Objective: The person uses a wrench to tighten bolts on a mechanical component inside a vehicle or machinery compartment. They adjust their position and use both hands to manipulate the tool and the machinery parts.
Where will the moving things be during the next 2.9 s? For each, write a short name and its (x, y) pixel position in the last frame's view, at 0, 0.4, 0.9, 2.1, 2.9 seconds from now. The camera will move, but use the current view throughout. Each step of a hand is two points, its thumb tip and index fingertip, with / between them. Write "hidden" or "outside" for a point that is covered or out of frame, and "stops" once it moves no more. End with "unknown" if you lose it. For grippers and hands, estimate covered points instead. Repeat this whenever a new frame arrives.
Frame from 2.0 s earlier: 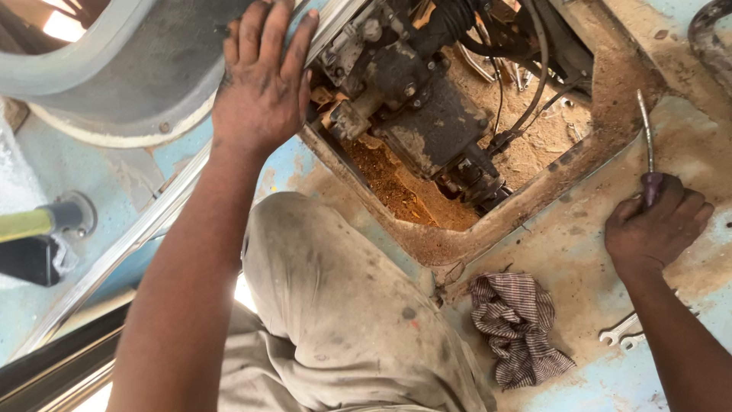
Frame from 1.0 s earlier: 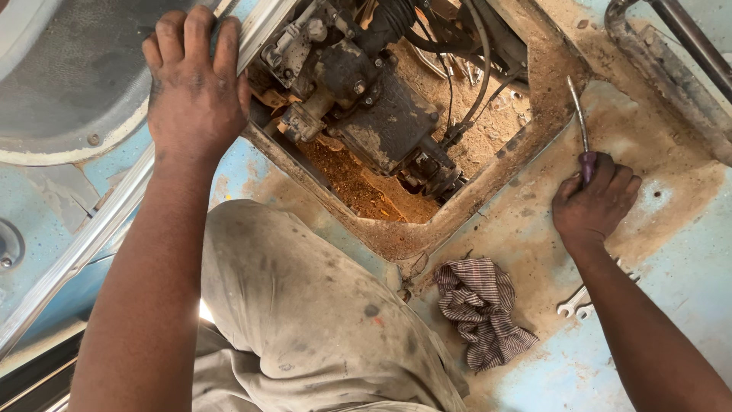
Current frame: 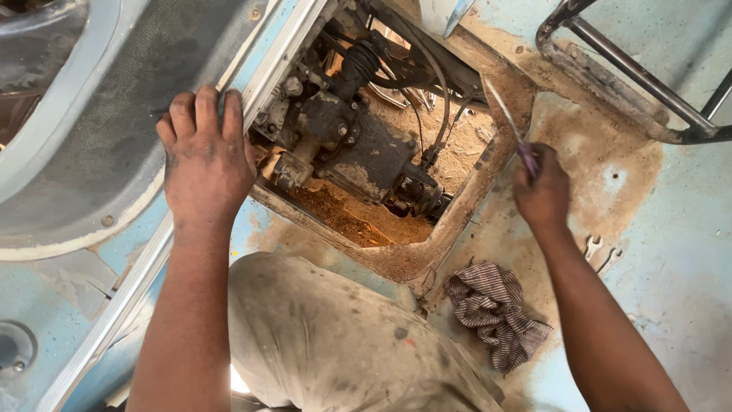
purple-handled screwdriver: (516, 133) (426, 84) (438, 64) (418, 31) (423, 24)
right hand: (523, 172)/(530, 153) (433, 109)/(438, 91) (434, 84)/(438, 74) (420, 57)/(421, 49) (428, 40)/(429, 39)

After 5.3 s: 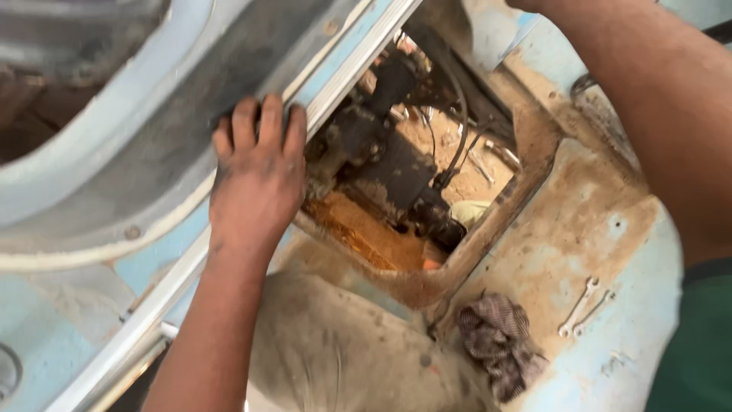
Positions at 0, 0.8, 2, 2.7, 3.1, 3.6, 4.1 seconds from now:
purple-handled screwdriver: hidden (483, 88) (444, 52) (455, 65) (466, 62) (445, 60) (447, 62)
right hand: (522, 11)/(527, 12) (481, 92)/(485, 102) (441, 77)/(452, 73) (440, 82)/(454, 58) (458, 74)/(463, 58) (440, 76)/(441, 68) (434, 80)/(433, 69)

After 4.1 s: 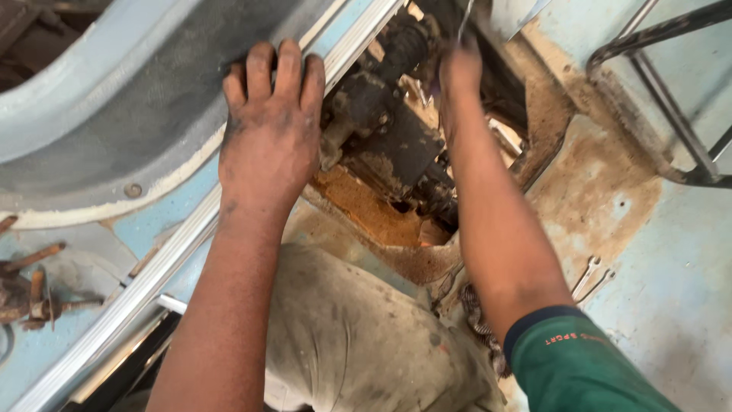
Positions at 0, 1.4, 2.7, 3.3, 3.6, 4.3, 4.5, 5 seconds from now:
purple-handled screwdriver: (461, 34) (468, 59) (469, 32) (477, 36) (475, 37) (487, 15) (496, 36) (476, 36)
right hand: (447, 52)/(446, 42) (453, 62)/(463, 48) (468, 57)/(476, 17) (460, 61)/(475, 40) (471, 63)/(476, 47) (476, 54)/(489, 28) (484, 63)/(486, 47) (475, 58)/(486, 24)

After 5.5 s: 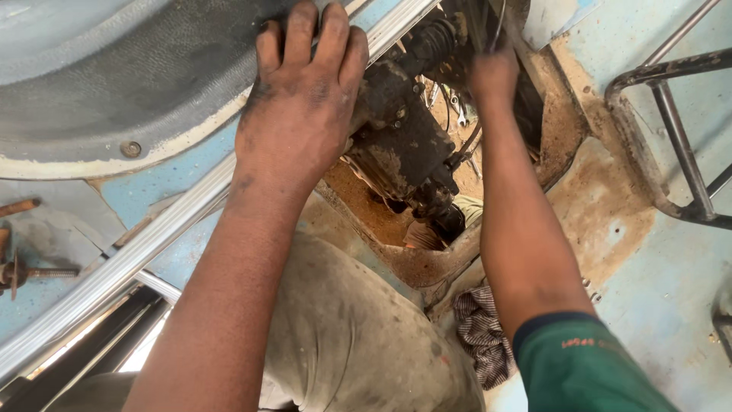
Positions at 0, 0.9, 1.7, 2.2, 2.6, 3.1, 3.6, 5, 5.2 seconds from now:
purple-handled screwdriver: (498, 34) (492, 37) (477, 47) (490, 55) (503, 66) (491, 69) (509, 83) (587, 173) (579, 168)
left hand: (333, 79)/(345, 25) (332, 75)/(345, 24) (331, 78)/(343, 34) (330, 73)/(348, 24) (328, 72)/(347, 25) (330, 76)/(346, 30) (335, 75)/(355, 32) (333, 87)/(352, 37) (329, 93)/(348, 40)
right hand: (483, 48)/(502, 22) (482, 34)/(483, 38) (478, 43)/(469, 48) (488, 44)/(476, 53) (500, 60)/(492, 57) (491, 71)/(487, 73) (505, 89)/(490, 85) (582, 197)/(594, 187) (575, 200)/(589, 185)

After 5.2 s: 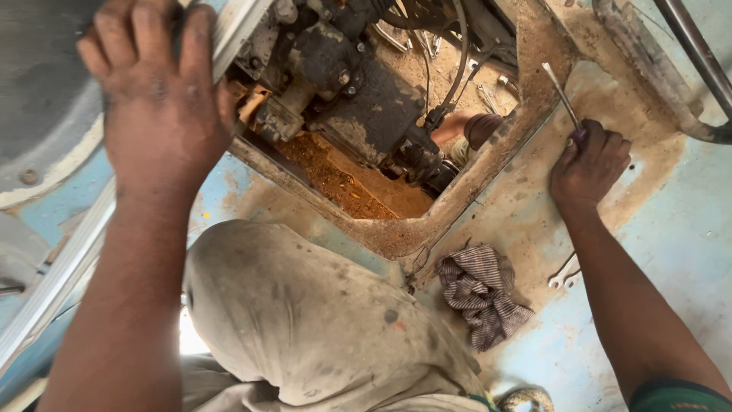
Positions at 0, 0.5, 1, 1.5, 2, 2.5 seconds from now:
purple-handled screwdriver: (568, 109) (560, 111) (555, 117) (553, 119) stops
left hand: (207, 97)/(191, 41) (196, 106)/(186, 50) (211, 92)/(192, 34) (243, 122)/(208, 35) stops
right hand: (571, 148)/(583, 126) (563, 149)/(577, 131) (563, 148)/(574, 132) stops

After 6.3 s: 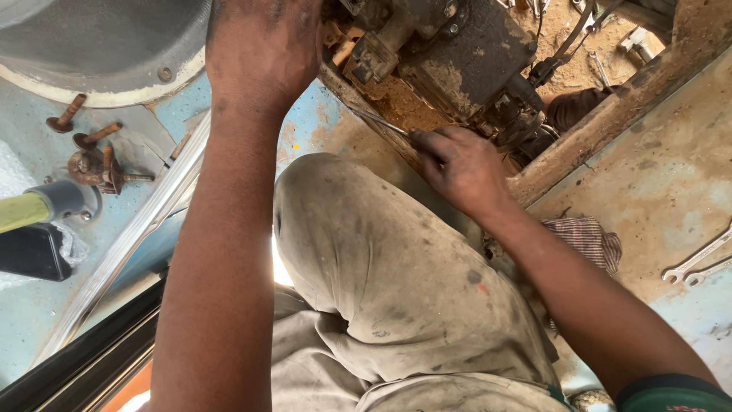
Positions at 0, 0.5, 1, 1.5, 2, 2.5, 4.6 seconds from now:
purple-handled screwdriver: (400, 133) (406, 141) (390, 134) (394, 136) (384, 119) (413, 88) hidden
left hand: (297, 8)/outside (313, 5)/(314, 1) (302, 3)/outside (306, 1)/outside (307, 5)/outside (314, 5)/(318, 2) unknown
right hand: (428, 158)/(420, 139) (418, 160)/(412, 137) (411, 158)/(407, 137) (404, 151)/(400, 134) (403, 137)/(398, 118) (424, 116)/(421, 88) outside

